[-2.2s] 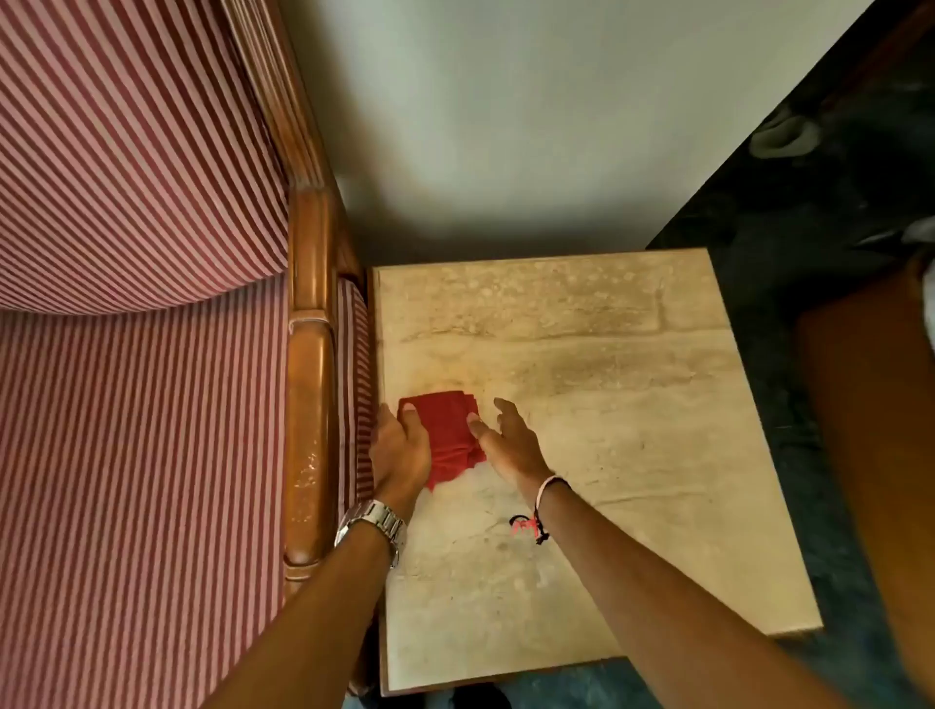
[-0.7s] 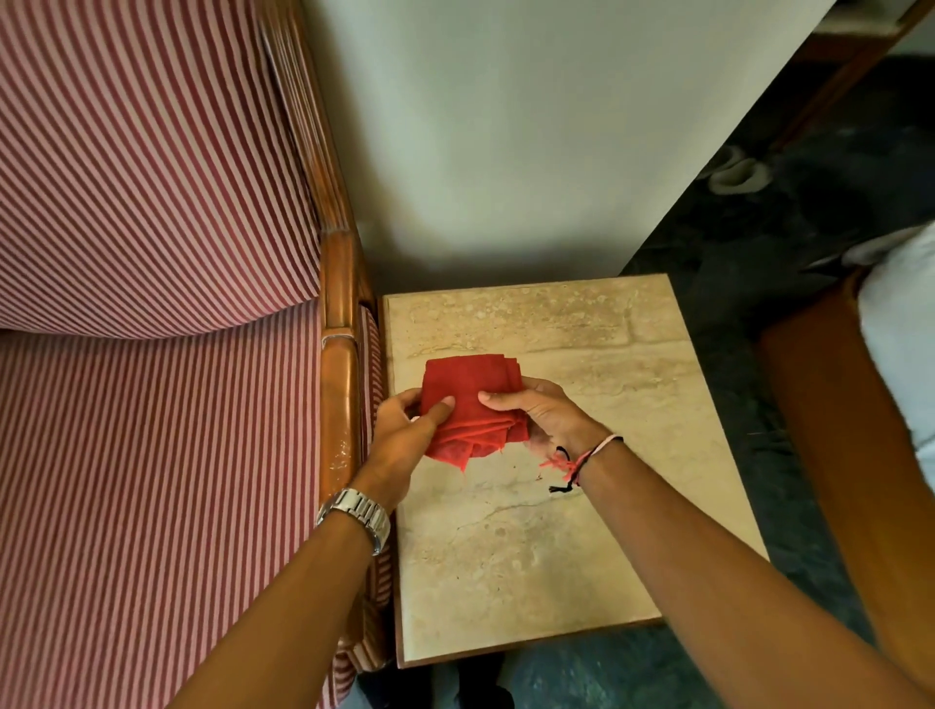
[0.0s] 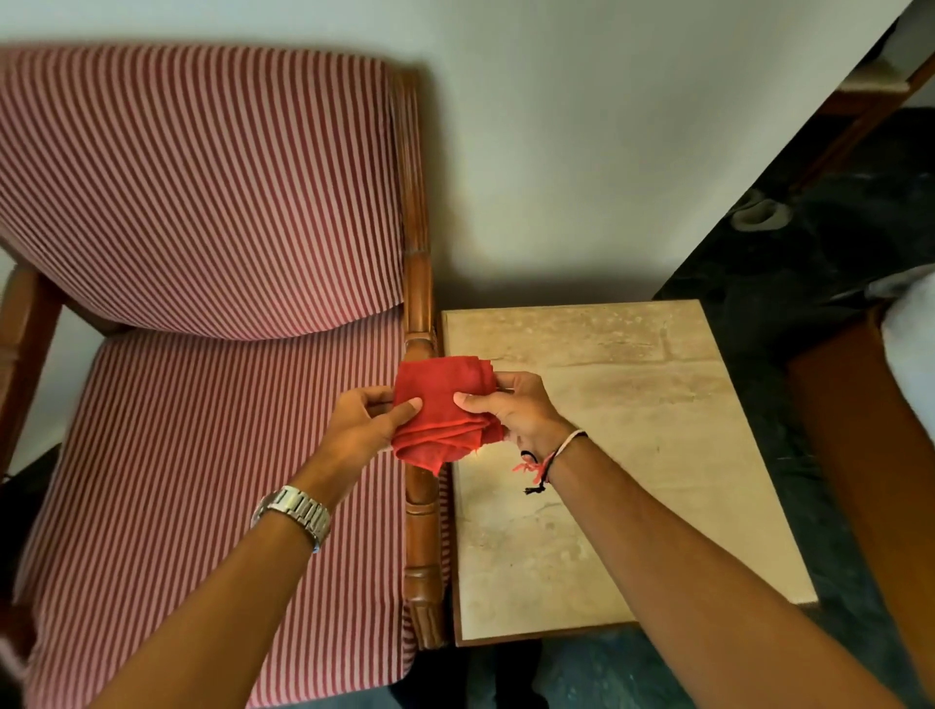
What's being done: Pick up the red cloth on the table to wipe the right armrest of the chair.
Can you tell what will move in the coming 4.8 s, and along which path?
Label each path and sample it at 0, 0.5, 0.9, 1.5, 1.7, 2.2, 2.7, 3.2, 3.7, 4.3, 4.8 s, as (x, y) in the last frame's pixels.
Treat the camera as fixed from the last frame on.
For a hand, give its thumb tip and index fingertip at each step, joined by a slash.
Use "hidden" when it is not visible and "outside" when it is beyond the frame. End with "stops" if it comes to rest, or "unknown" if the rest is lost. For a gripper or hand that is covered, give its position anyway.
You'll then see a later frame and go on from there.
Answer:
folded red cloth: (444, 408) (427, 475) (425, 478) (417, 484) (416, 479) (412, 476) (411, 442) (412, 383) (411, 373) (420, 372) (421, 381)
left hand: (419, 404)/(411, 397) (402, 472)/(388, 475) (403, 474)/(390, 473) (347, 457)/(333, 415) (365, 454)/(352, 416) (373, 462)/(360, 426) (374, 436)/(360, 400) (376, 424)/(362, 386) (377, 424)/(363, 388) (396, 351)/(398, 375) (405, 372)/(394, 387)
right hand: (452, 400)/(460, 386) (434, 472)/(442, 458) (431, 469)/(451, 447) (375, 447)/(415, 397) (382, 445)/(418, 400) (389, 440)/(416, 394) (389, 406)/(418, 359) (390, 350)/(415, 302) (385, 340)/(411, 295) (430, 346)/(441, 352) (431, 363)/(441, 366)

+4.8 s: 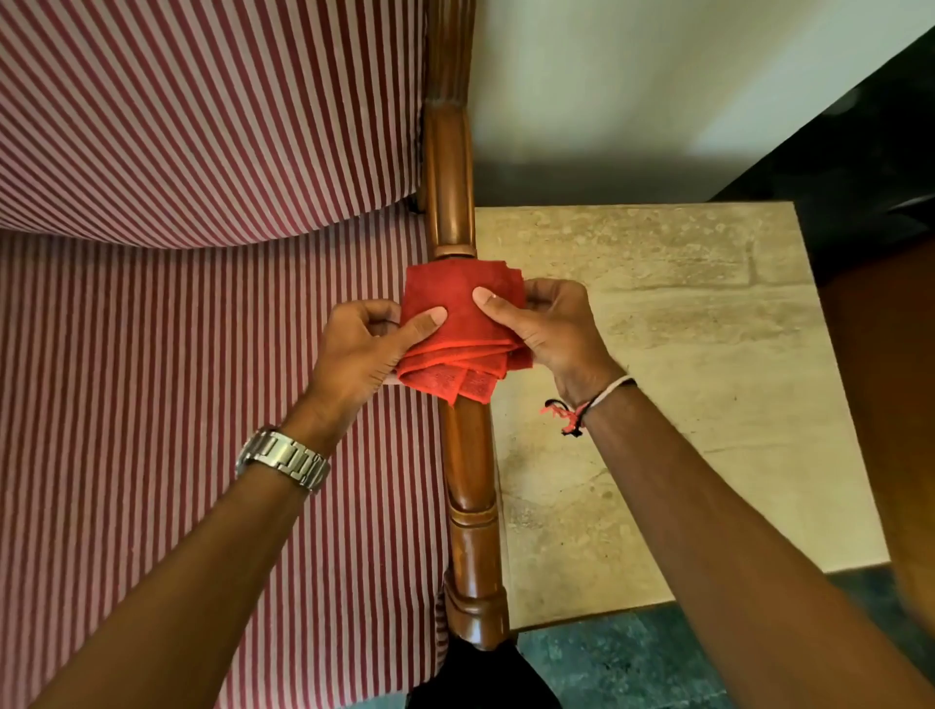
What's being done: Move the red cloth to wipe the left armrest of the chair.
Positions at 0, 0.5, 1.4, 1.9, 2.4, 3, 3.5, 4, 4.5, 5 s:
folded red cloth: (462, 326) (472, 423) outside outside outside outside outside outside outside outside
left hand: (440, 313)/(418, 333) (453, 410)/(429, 429) outside outside outside outside outside outside outside outside
right hand: (478, 297)/(487, 301) (486, 391)/(505, 390) outside/(48, 417) outside outside outside (16, 454)/(58, 385) (26, 452)/(65, 384) (35, 452)/(69, 384) (35, 451)/(66, 384)

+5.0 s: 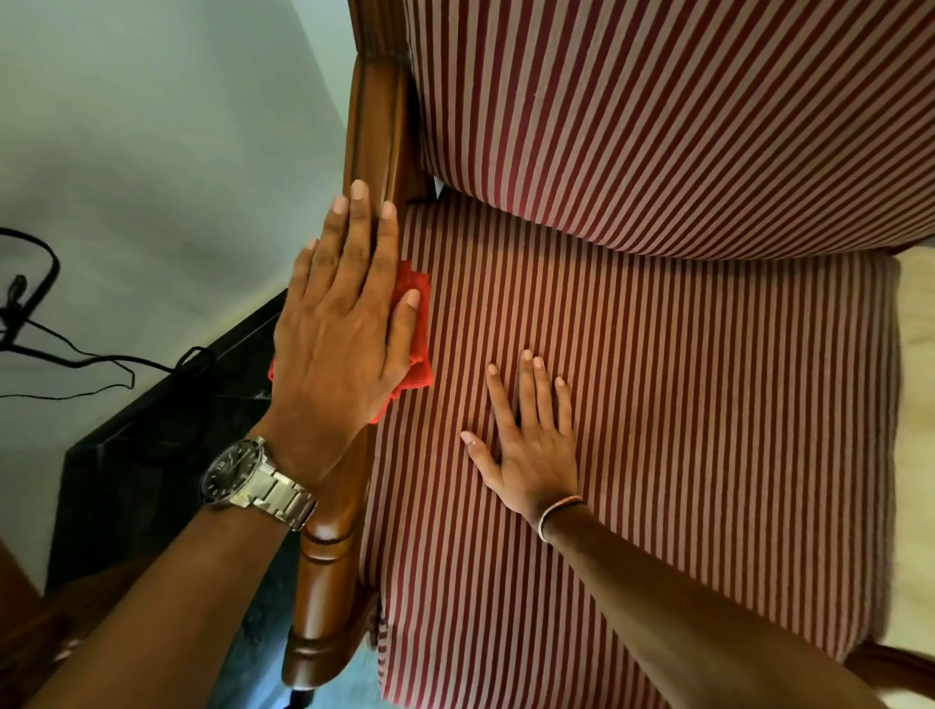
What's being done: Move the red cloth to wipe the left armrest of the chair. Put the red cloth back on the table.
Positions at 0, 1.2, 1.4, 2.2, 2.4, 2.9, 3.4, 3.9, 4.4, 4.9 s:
folded red cloth: (364, 342) (331, 480) (328, 484) (352, 565) (492, 608) hidden hidden hidden outside outside
left hand: (407, 288)/(376, 207) (293, 431)/(285, 382) (293, 482)/(299, 426) (220, 631)/(225, 453) (386, 650)/(351, 467) unknown
right hand: (471, 428)/(501, 369) (434, 406)/(419, 418) (369, 455)/(375, 432) (417, 530)/(442, 436) (592, 600)/(601, 476) unknown

